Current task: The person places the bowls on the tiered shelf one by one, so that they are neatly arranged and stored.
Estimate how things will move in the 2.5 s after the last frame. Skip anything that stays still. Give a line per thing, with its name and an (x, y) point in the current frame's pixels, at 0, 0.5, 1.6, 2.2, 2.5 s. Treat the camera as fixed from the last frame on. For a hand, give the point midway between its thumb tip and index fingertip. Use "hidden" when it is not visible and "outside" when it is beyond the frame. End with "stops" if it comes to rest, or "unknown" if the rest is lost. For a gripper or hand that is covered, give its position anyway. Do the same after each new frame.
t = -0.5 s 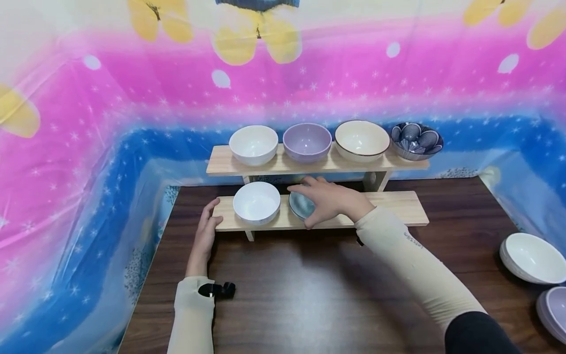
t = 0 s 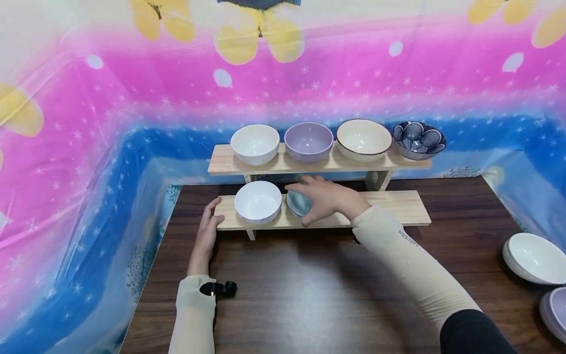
right hand: (288, 203) (285, 204) (349, 210) (396, 213) (420, 218)

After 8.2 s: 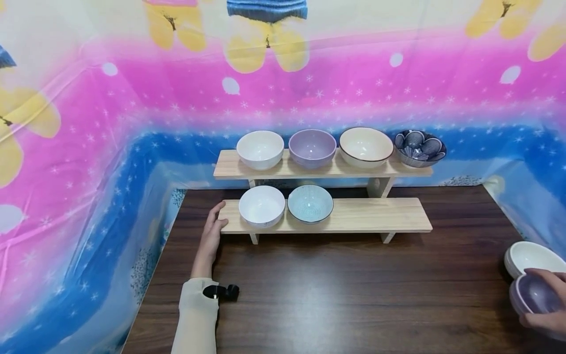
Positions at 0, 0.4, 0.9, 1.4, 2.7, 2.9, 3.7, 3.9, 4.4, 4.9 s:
purple bowl: (534, 297) (509, 282) (490, 272) (471, 262) (418, 235) (409, 229) (366, 210) (362, 209) (356, 205) (356, 204)
right hand: (504, 283) (482, 271) (462, 264) (443, 257) (395, 233) (386, 228) (348, 210) (343, 210) (335, 208) (334, 205)

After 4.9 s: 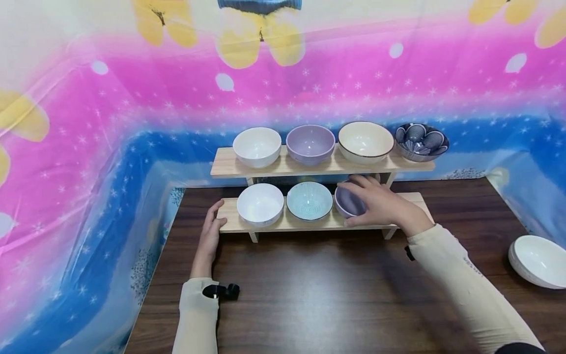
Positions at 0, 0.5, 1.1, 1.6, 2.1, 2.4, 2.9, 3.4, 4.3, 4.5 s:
right hand: (333, 202) (350, 204) (390, 211) (430, 217) (462, 222) (475, 227) (490, 235) (498, 239) (500, 241) (500, 244)

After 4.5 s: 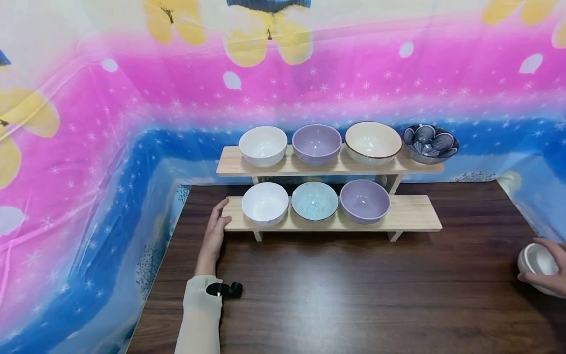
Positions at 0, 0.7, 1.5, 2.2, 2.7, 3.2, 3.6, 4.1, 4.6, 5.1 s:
white bowl: (543, 268) (528, 264) (509, 257) (495, 244) (486, 227) (471, 219) (450, 206) (422, 204) (415, 206) (415, 204)

